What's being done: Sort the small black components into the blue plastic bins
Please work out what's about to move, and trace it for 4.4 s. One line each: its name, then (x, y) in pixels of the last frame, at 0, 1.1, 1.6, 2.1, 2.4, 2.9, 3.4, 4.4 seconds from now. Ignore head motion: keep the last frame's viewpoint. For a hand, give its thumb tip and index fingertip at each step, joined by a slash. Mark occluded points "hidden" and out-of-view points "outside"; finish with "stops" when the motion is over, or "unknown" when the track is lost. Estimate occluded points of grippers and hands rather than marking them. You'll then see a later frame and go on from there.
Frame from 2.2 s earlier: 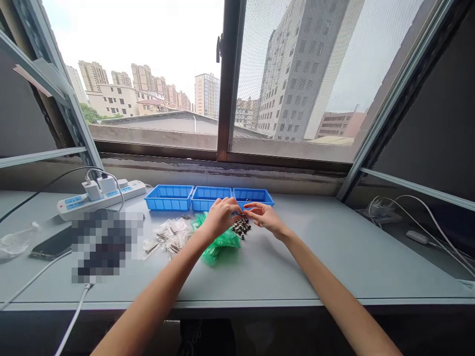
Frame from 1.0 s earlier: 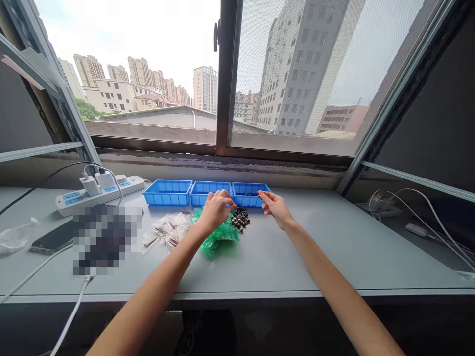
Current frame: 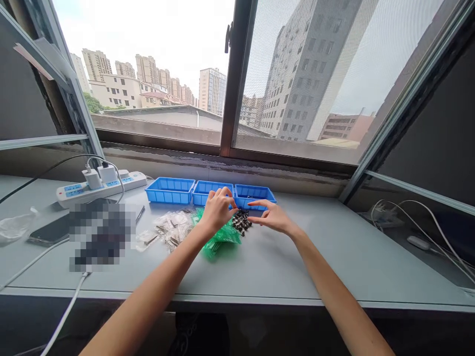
small black component: hidden hidden (249, 222) (252, 210) (245, 206) (243, 205) (246, 204) (261, 198)
left hand: (236, 209)/(235, 211) (240, 205)/(233, 210) (242, 210)/(233, 214) (235, 209)/(236, 213) (242, 217)/(235, 218) (242, 205)/(243, 206) (246, 205)/(244, 206) (239, 196)/(232, 199)
right hand: (247, 218)/(247, 208) (249, 225)/(248, 221) (251, 224)/(247, 223) (254, 213)/(248, 209) (247, 209)/(243, 204) (243, 208)/(240, 202) (244, 208)/(242, 202) (260, 200)/(261, 193)

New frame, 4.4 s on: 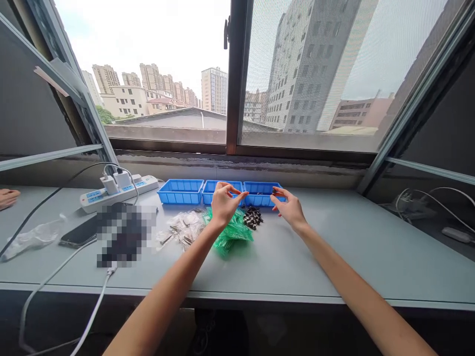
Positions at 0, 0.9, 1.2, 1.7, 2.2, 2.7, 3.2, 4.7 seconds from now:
small black component: hidden hidden hidden hidden hidden (259, 216) (259, 206) (252, 205)
left hand: (248, 193)/(242, 196) (254, 198)/(248, 200) (251, 194)/(251, 196) (251, 193)/(252, 195) (254, 191)/(251, 200) (252, 195)/(244, 201) (253, 209)/(246, 211) (258, 214)/(253, 213)
right hand: (270, 196)/(271, 188) (255, 223)/(253, 217) (256, 222)/(254, 220) (257, 219)/(255, 218) (261, 221)/(258, 216) (259, 220)/(257, 214) (261, 207)/(259, 211) (251, 201)/(252, 207)

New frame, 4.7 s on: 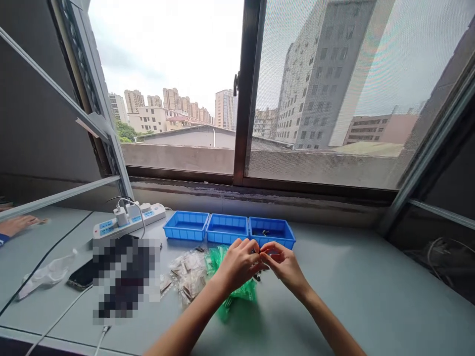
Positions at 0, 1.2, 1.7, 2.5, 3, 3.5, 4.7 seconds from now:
small black component: (260, 252) hidden hidden (247, 296) (249, 280) (264, 233) hidden

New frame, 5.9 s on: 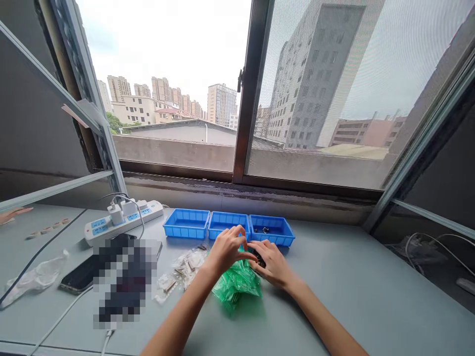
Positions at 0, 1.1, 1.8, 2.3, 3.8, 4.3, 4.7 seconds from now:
left hand: (256, 258)/(244, 249) (256, 256)/(248, 256) (250, 248)/(241, 255) (251, 249)/(244, 252) (254, 256)/(248, 257) (249, 254)/(252, 256) (257, 261)/(246, 263)
right hand: (249, 260)/(245, 248) (249, 261)/(245, 249) (257, 252)/(252, 246) (266, 249)/(262, 250) (267, 259)/(261, 256) (265, 254)/(259, 249) (260, 251)/(255, 242)

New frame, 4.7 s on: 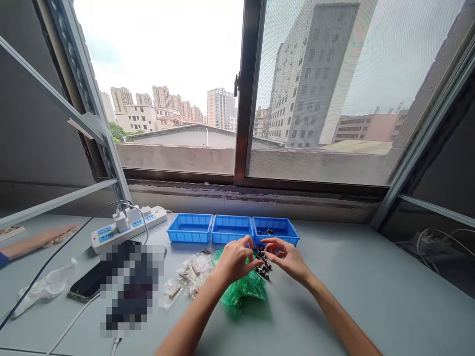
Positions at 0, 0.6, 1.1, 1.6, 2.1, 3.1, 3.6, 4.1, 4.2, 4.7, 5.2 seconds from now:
left hand: (262, 264)/(251, 266) (258, 246)/(254, 243) (261, 251)/(257, 246) (254, 249)/(257, 250) (265, 267)/(257, 262) (260, 253)/(256, 251) (261, 253)/(257, 250) (260, 256)/(257, 252) (259, 255)/(257, 251) (259, 252)/(257, 248) (256, 251)/(257, 247)

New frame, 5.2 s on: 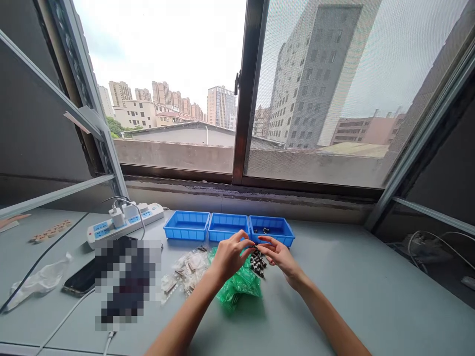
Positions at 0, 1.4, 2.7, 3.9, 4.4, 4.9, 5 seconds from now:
small black component: (256, 246) (280, 231) (279, 231) hidden hidden hidden hidden
left hand: (251, 249)/(253, 246) (253, 251)/(252, 253) (250, 246)/(249, 248) (244, 243)/(248, 244) (251, 245)/(246, 249) stops
right hand: (257, 246)/(255, 239) (277, 229)/(277, 231) (278, 231)/(276, 231) (265, 254)/(256, 250) (269, 251)/(261, 250) stops

